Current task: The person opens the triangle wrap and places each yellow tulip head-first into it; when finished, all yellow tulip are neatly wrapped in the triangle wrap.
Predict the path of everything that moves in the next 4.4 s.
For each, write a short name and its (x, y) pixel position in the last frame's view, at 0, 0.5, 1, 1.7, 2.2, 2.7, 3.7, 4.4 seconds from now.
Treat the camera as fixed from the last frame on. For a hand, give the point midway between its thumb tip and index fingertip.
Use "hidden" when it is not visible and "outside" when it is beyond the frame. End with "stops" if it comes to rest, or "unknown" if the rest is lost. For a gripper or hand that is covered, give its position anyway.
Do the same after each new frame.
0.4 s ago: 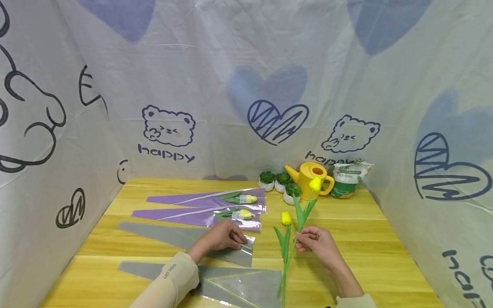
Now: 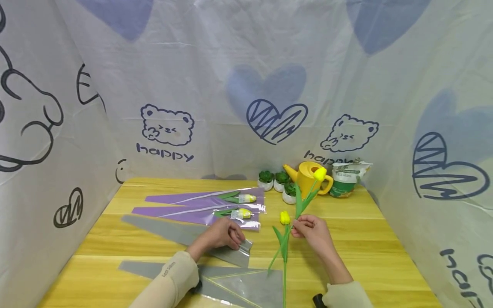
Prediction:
yellow tulip with green stem: (297, 217) (297, 211) (294, 207) (293, 204) (292, 208) (276, 216) (266, 225) (265, 224)
left hand: (239, 240) (239, 240) (241, 237) (239, 224) (239, 222) (241, 224) stops
right hand: (289, 219) (289, 211) (286, 208) (283, 207) (277, 210) (261, 219) (249, 225) (250, 223)

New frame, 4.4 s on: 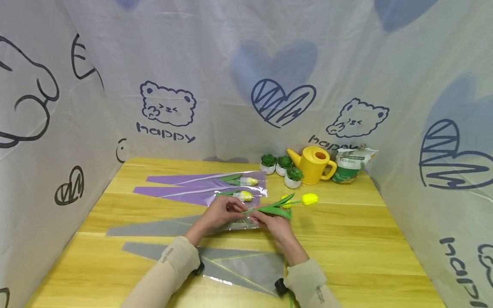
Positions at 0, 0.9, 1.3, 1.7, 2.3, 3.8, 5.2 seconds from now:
yellow tulip with green stem: (267, 210) (265, 212) (265, 213) (262, 216) (250, 220) (229, 220) (220, 220)
right hand: (252, 208) (297, 198) (295, 203) (290, 214) (279, 215) (263, 210) (265, 212)

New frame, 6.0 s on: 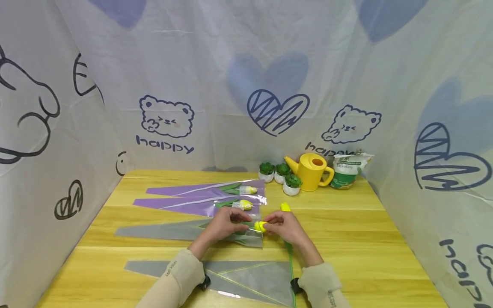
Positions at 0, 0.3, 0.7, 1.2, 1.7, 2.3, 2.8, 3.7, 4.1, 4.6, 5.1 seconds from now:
right hand: (261, 220) (258, 220) (257, 223) (254, 224) (253, 223) (250, 222) (252, 221) (259, 213) (259, 213) (258, 216) (258, 218)

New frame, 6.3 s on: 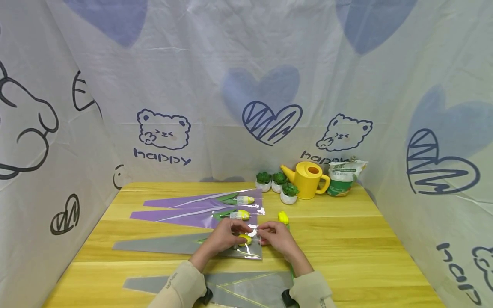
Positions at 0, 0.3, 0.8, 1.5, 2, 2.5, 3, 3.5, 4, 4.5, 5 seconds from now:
grey triangular plastic wrap: (216, 290) (216, 290) (216, 290) (216, 290) (216, 290) (216, 290) (215, 285) (207, 276) (206, 275) (207, 275) (205, 280)
left hand: (248, 232) (249, 232) (249, 232) (249, 231) (247, 228) (248, 241) (255, 280) (245, 272) (251, 274) (251, 276) (259, 280)
right hand: (256, 226) (256, 226) (256, 227) (256, 226) (260, 224) (274, 217) (292, 234) (288, 253) stops

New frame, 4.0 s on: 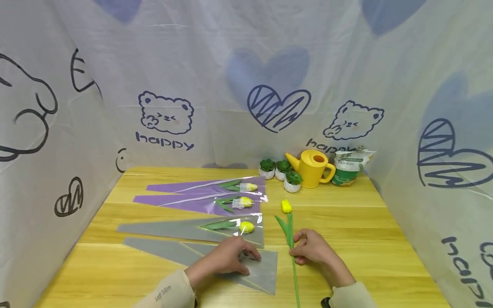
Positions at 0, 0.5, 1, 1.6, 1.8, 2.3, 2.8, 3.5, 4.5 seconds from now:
left hand: (253, 261) (252, 263) (261, 268) (255, 270) (254, 270) (258, 272) stops

